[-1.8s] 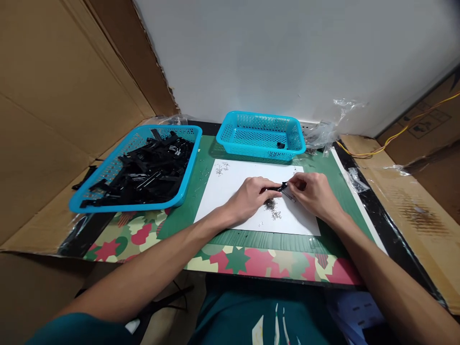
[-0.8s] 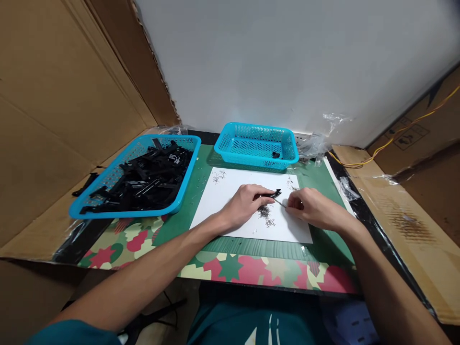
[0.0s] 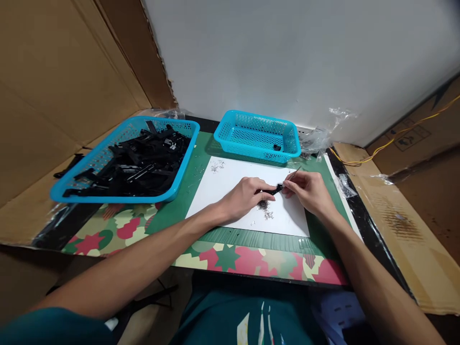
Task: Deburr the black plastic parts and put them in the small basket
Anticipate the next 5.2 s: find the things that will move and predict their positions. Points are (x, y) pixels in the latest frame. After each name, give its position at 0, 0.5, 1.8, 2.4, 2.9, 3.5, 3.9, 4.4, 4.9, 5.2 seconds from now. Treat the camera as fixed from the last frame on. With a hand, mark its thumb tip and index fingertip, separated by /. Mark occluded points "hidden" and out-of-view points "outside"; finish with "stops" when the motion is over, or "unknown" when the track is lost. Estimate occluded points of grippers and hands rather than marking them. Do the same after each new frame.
black plastic part: (275, 190) (270, 186) (268, 148) stops
black plastic part: hidden hidden hidden hidden (132, 132) (268, 175) (262, 173) (275, 172) (275, 176) (274, 176)
thin metal deburring tool: (290, 178) (289, 174) (280, 192) (283, 194) (286, 196) (288, 194) (288, 194) (288, 195) (281, 190) (280, 190)
left hand: (274, 196)/(281, 191) (274, 192)/(278, 185) (171, 154)/(171, 150) (149, 151)/(145, 156) (159, 129)/(153, 122) (276, 162)/(266, 165) (271, 162)/(274, 164) (280, 174)/(277, 175) (282, 178)/(275, 185) (280, 178)/(274, 184)
right hand: (282, 180)/(284, 186) (282, 178)/(281, 185) (284, 195)/(285, 202) (275, 195)/(273, 201) (283, 190)/(281, 184) (288, 178)/(286, 181) (284, 181)/(281, 181) (280, 183)/(280, 183) stops

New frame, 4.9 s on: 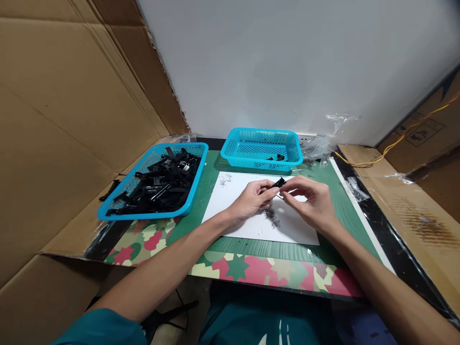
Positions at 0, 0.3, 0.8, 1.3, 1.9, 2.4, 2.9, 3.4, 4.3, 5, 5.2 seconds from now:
black plastic part: (277, 185) (276, 185) (271, 182) (280, 181) (282, 180) (285, 185) (282, 187) (279, 190) (275, 191) (270, 194) (270, 193)
thin metal deburring tool: (283, 198) (282, 198) (280, 198) (282, 198) (285, 197) (289, 201) (290, 202) (287, 201) (288, 187) (276, 183) (277, 183)
left hand: (283, 187)/(278, 193) (281, 187)/(278, 192) (275, 178)/(273, 180) (281, 190)/(285, 177) (280, 188)/(286, 173) (282, 191)/(288, 182) (278, 183)/(289, 191) (277, 192)/(277, 187) (272, 195)/(272, 191) (274, 196)/(272, 195) (275, 196)/(273, 197)
right hand: (283, 192)/(280, 193) (284, 191)/(281, 191) (283, 193)/(281, 194) (285, 192)/(281, 194) (285, 192)/(282, 194) (286, 192)/(281, 196) (287, 191)/(283, 192) (285, 188)/(282, 189) (285, 190)/(285, 191) (274, 188)/(276, 193) (274, 188)/(276, 193)

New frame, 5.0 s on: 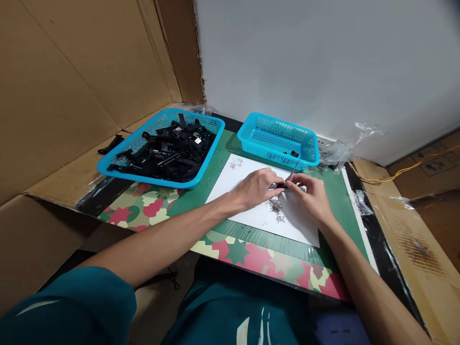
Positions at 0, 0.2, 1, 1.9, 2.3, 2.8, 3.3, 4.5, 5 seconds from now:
black plastic part: (280, 186) (279, 186) (281, 185) (274, 167) (276, 163) (284, 170) (285, 175) (279, 174) (286, 176)
thin metal deburring tool: (290, 177) (290, 177) (291, 178) (294, 193) (294, 195) (295, 197) (297, 196) hidden (302, 194)
left hand: (283, 189)/(281, 188) (284, 190)/(281, 190) (285, 190)/(280, 192) (278, 168)/(275, 166) (275, 167)/(273, 164) (281, 173)/(286, 177) (290, 176)/(284, 182) (277, 172)/(279, 177) (285, 170)/(285, 171)
right hand: (287, 181)/(286, 187) (287, 182)/(286, 187) (289, 184)/(284, 188) (294, 198)/(301, 206) (279, 195)/(277, 199) (291, 184)/(289, 187) (289, 182)/(285, 185) (276, 200)/(279, 202) (319, 188)/(320, 191)

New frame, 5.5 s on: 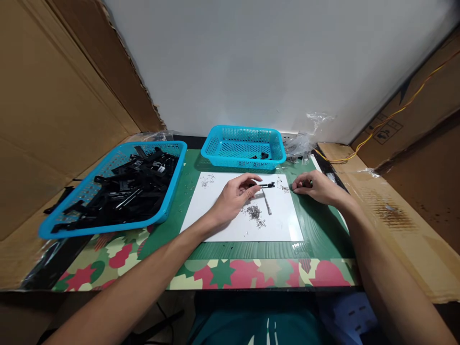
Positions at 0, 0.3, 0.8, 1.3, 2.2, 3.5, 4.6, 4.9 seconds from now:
black plastic part: (263, 186) (260, 184) (253, 180) (262, 188) (252, 180) (264, 198) stops
left hand: (262, 185)/(262, 183) (259, 179)/(253, 182) (260, 181)/(254, 183) (272, 194)/(267, 200) (263, 184)/(260, 193) (269, 201)/(274, 201) (268, 199)/(272, 199) (267, 198)/(271, 201)
right hand: (291, 190)/(295, 192) (294, 189)/(296, 191) (294, 185)/(297, 189) (268, 195)/(266, 197) (262, 189)/(263, 194) (276, 195)/(276, 201) stops

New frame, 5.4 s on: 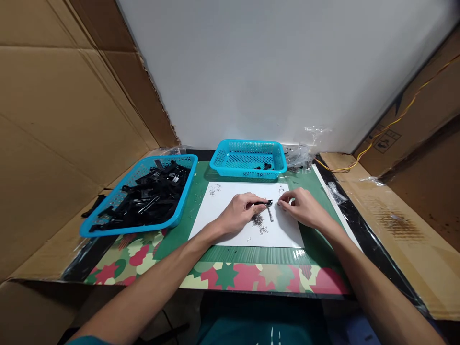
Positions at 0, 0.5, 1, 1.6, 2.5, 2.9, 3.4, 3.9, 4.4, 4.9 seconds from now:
black plastic part: (264, 202) (267, 205) (267, 204) (268, 206) (266, 204) (261, 198) (268, 204) (268, 204) (269, 202) (255, 184)
thin metal deburring tool: (270, 212) (270, 212) (270, 212) (270, 212) (272, 212) (279, 209) (278, 194) (277, 195) (280, 191) (271, 205)
left hand: (268, 206)/(271, 203) (267, 208)/(272, 205) (268, 208)/(272, 205) (267, 210)/(272, 206) (266, 207)/(272, 202) (262, 200)/(267, 195) (266, 206)/(272, 204) (265, 208)/(273, 204) (266, 207)/(272, 205) (251, 190)/(254, 180)
right hand: (280, 201)/(278, 207) (276, 202)/(275, 206) (277, 202)/(275, 210) (278, 203)/(276, 209) (274, 208)/(280, 216) (290, 216)/(292, 221) (276, 192)/(281, 193) (274, 196)/(279, 198) (275, 196)/(277, 199) (274, 204)/(268, 193)

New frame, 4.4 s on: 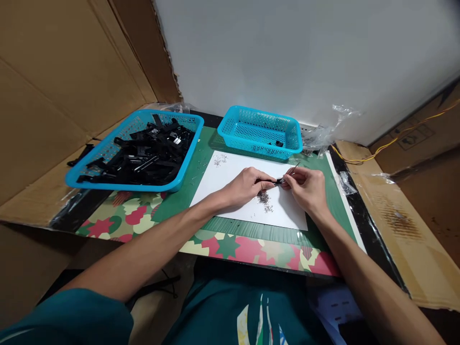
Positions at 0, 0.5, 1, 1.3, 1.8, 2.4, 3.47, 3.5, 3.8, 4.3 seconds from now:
black plastic part: (274, 181) (262, 160) (267, 137) (264, 143) stops
black plastic part: hidden hidden hidden hidden hidden (126, 111) (272, 160) (272, 160) (271, 160) (276, 171)
thin metal deburring tool: (291, 172) (278, 184) (268, 187) stops
left hand: (273, 185)/(278, 184) (260, 165)/(264, 155) (268, 128)/(271, 131) (265, 128)/(266, 129) (175, 138)/(169, 141) (145, 121)/(125, 121) (275, 170)/(277, 172) (275, 170)/(277, 172) (273, 169)/(276, 173) (277, 177)/(276, 185)
right hand: (284, 176)/(285, 179) (280, 185)/(274, 172) (283, 177)/(275, 177) (306, 166)/(297, 162) (289, 176)/(297, 192) (305, 176)/(302, 179) (302, 175)/(301, 180) (302, 175)/(302, 180) (305, 167)/(305, 173) (280, 175)/(279, 183)

